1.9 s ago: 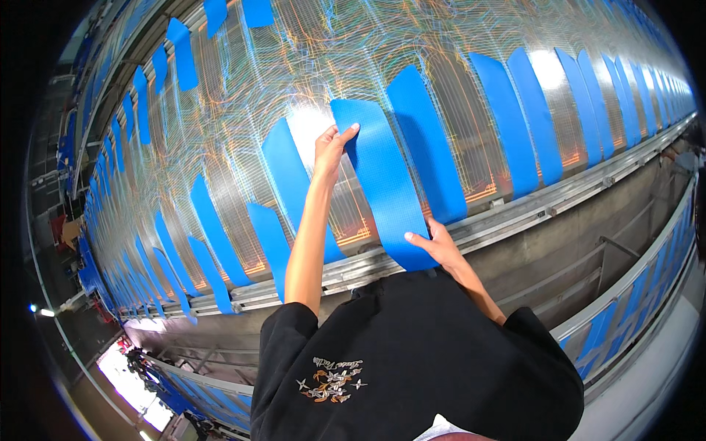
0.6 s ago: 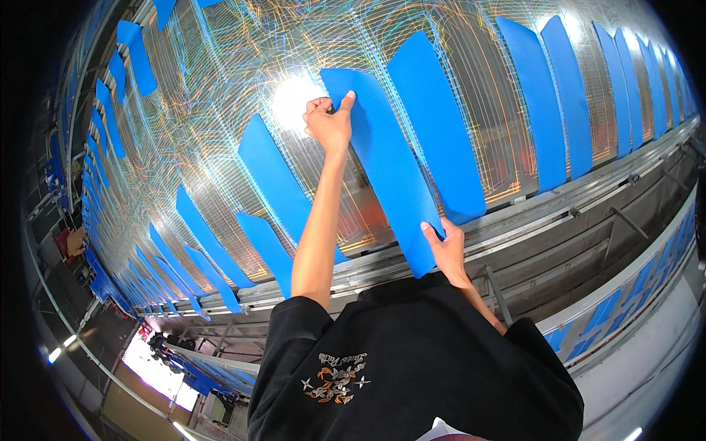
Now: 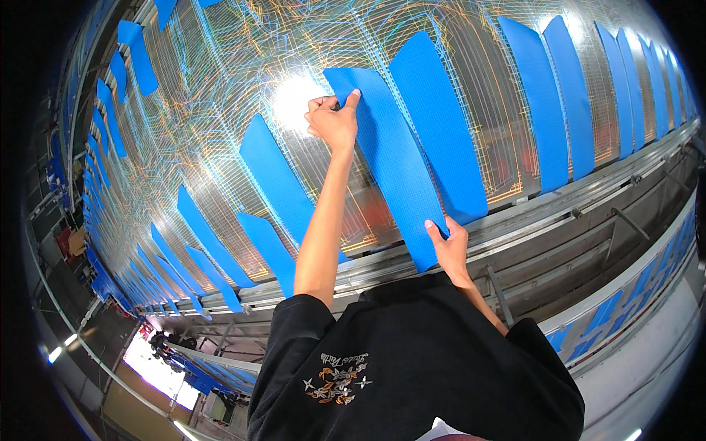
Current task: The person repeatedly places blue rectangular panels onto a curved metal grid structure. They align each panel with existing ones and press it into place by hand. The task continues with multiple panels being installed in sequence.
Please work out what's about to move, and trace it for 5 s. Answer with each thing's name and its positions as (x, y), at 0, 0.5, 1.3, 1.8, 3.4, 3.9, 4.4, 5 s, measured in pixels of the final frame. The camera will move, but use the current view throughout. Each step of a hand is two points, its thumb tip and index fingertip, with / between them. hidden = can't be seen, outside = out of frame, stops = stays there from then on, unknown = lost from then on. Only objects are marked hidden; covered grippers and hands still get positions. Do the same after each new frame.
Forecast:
blue rectangular panel: (393, 165) (392, 165) (387, 163) (386, 163) (384, 176) (377, 146) (380, 143) (413, 144)
blue rectangular panel: (270, 250) (270, 250) (270, 250) (270, 250) (270, 250) (270, 250) (270, 250) (289, 261)
left hand: (358, 94)/(345, 112) (357, 94)/(344, 108) (353, 90)/(337, 98) (354, 90)/(338, 98) (352, 95)/(319, 81) (428, 219)/(423, 178) (427, 225)/(433, 194) (281, 306)/(279, 300)
right hand: (429, 222)/(431, 224) (431, 222)/(434, 229) (434, 230)/(434, 235) (434, 229)/(435, 234) (430, 231)/(431, 239) (428, 225)/(429, 226) (431, 231)/(434, 234) (315, 268)/(334, 259)

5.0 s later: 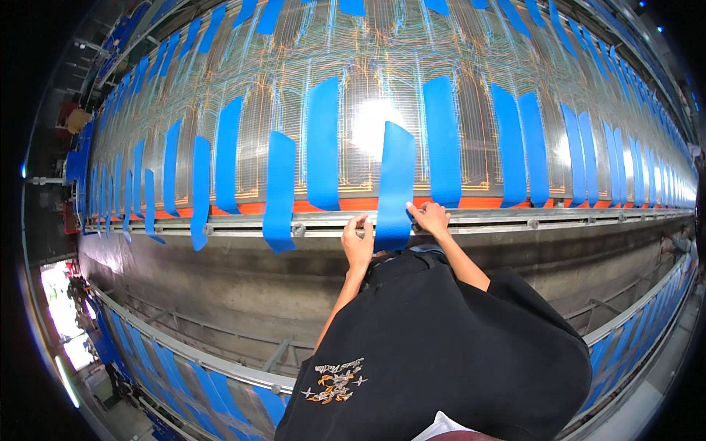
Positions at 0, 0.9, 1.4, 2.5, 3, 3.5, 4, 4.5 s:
blue rectangular panel: (395, 185) (395, 142) (408, 139) (407, 145) (401, 147) (400, 147) (400, 130) (406, 124)
left hand: (369, 220)/(365, 216) (396, 93)/(391, 96) (407, 101)/(391, 103) (405, 102)/(386, 96) (404, 100)/(385, 98) (405, 99)/(383, 89) (422, 173)/(423, 147) (393, 210)/(413, 172)
right hand: (407, 208)/(421, 212) (408, 190)/(407, 189) (417, 185)/(418, 191) (419, 188)/(418, 197) (416, 207)/(414, 217) (415, 207)/(413, 217) (417, 206)/(415, 215) (409, 185)/(409, 193)

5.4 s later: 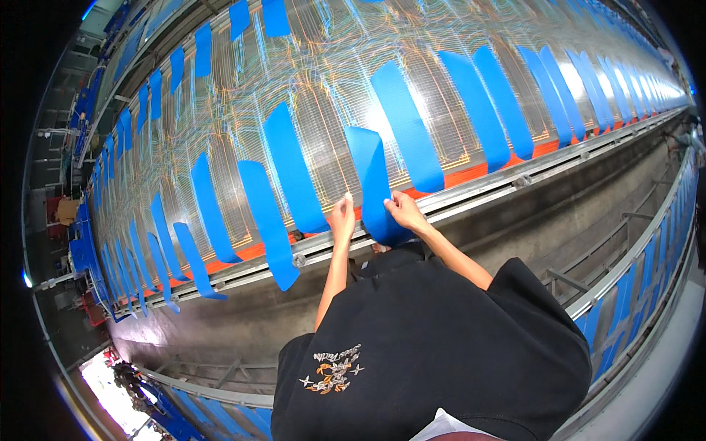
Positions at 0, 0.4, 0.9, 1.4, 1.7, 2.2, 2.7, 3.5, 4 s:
blue rectangular panel: (373, 184) (368, 157) (373, 142) (375, 141) (375, 142) (372, 148) (372, 149) (379, 149) (369, 135)
left hand: (354, 194)/(353, 199) (351, 117)/(361, 120) (357, 100)/(349, 105) (360, 101)/(340, 103) (359, 100)/(344, 104) (358, 102)/(337, 106) (357, 100)/(335, 103) (372, 97)/(353, 81) (403, 204)/(403, 173)
right hand: (388, 198)/(392, 201) (388, 184)/(382, 188) (400, 186)/(401, 190) (400, 182)/(402, 187) (401, 182)/(405, 189) (406, 187)/(407, 194) (408, 198)/(407, 209) (409, 200)/(411, 208) (417, 194)/(419, 206)

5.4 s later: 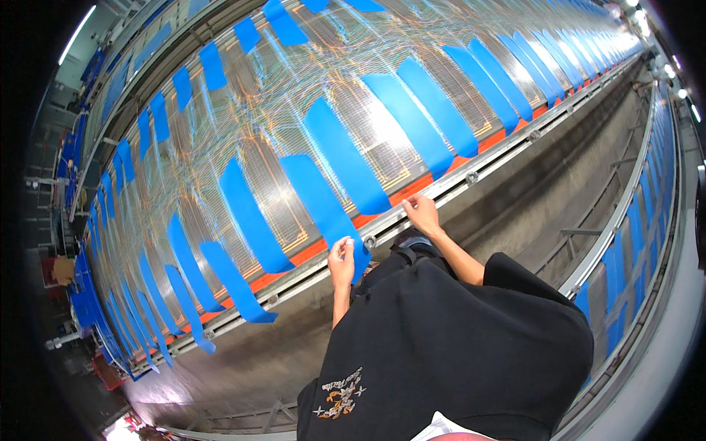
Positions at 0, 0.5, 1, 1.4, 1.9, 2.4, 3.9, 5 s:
left hand: (350, 240)/(349, 238) (401, 159)/(400, 161) (401, 129)/(399, 133) (373, 109)/(372, 113) (362, 86)/(350, 94) (385, 85)/(380, 87) (373, 86)/(367, 89) (373, 89)/(366, 93)
right hand: (403, 201)/(407, 202) (458, 156)/(458, 162) (474, 142)/(474, 155) (476, 141)/(476, 154) (477, 140)/(477, 154) (477, 141)/(478, 155) (433, 150)/(432, 155) (437, 149)/(436, 154)

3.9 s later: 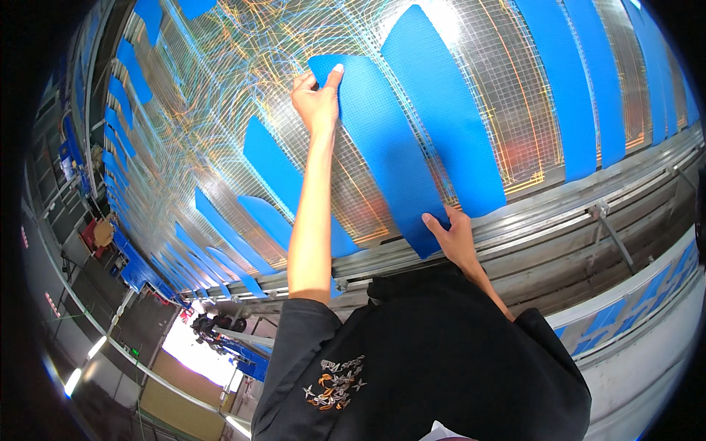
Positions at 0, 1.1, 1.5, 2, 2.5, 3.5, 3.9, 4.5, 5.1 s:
blue rectangular panel: (385, 152) (390, 152) (397, 155) (395, 154) (393, 153) (398, 153) (400, 156) (389, 132) (411, 137)
blue rectangular panel: (268, 223) (268, 223) (268, 223) (268, 223) (268, 223) (268, 223) (268, 223) (268, 223) (301, 239)
left hand: (340, 69)/(332, 72) (342, 72)/(331, 79) (335, 71)/(324, 73) (337, 69)/(326, 73) (336, 69)/(325, 73) (357, 68)/(316, 51) (417, 131)/(398, 95) (440, 225)/(442, 188) (298, 295)/(297, 283)
right hand: (427, 217)/(427, 212) (434, 213)/(436, 207) (449, 212)/(450, 223) (451, 210)/(451, 227) (448, 212)/(451, 229) (451, 210)/(457, 228) (451, 210)/(460, 228) (434, 228)/(450, 241) (320, 262)/(330, 256)

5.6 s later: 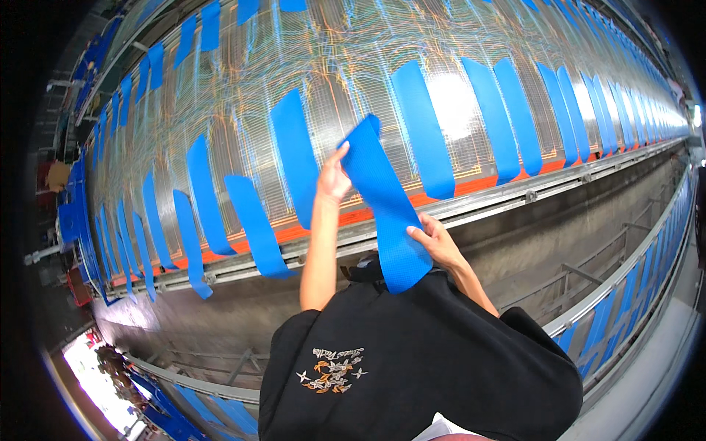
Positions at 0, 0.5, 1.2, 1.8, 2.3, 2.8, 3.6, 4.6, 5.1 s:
blue rectangular panel: (386, 204) (381, 137) (384, 123) (385, 126) (385, 133) (385, 136) (380, 140) (381, 125) (367, 145)
left hand: (345, 143)/(356, 139) (363, 90)/(355, 94) (369, 95)/(355, 101) (368, 96)/(357, 100) (367, 94)/(356, 99) (366, 93)/(352, 98) (363, 92)/(346, 97) (410, 202)/(407, 165) (319, 235)/(310, 223)
right hand: (407, 229)/(403, 223) (403, 196)/(402, 200) (407, 193)/(409, 200) (408, 192)/(410, 200) (410, 192)/(412, 200) (410, 193)/(411, 200) (411, 200)/(412, 210) (428, 189)/(436, 195) (308, 214)/(322, 217)

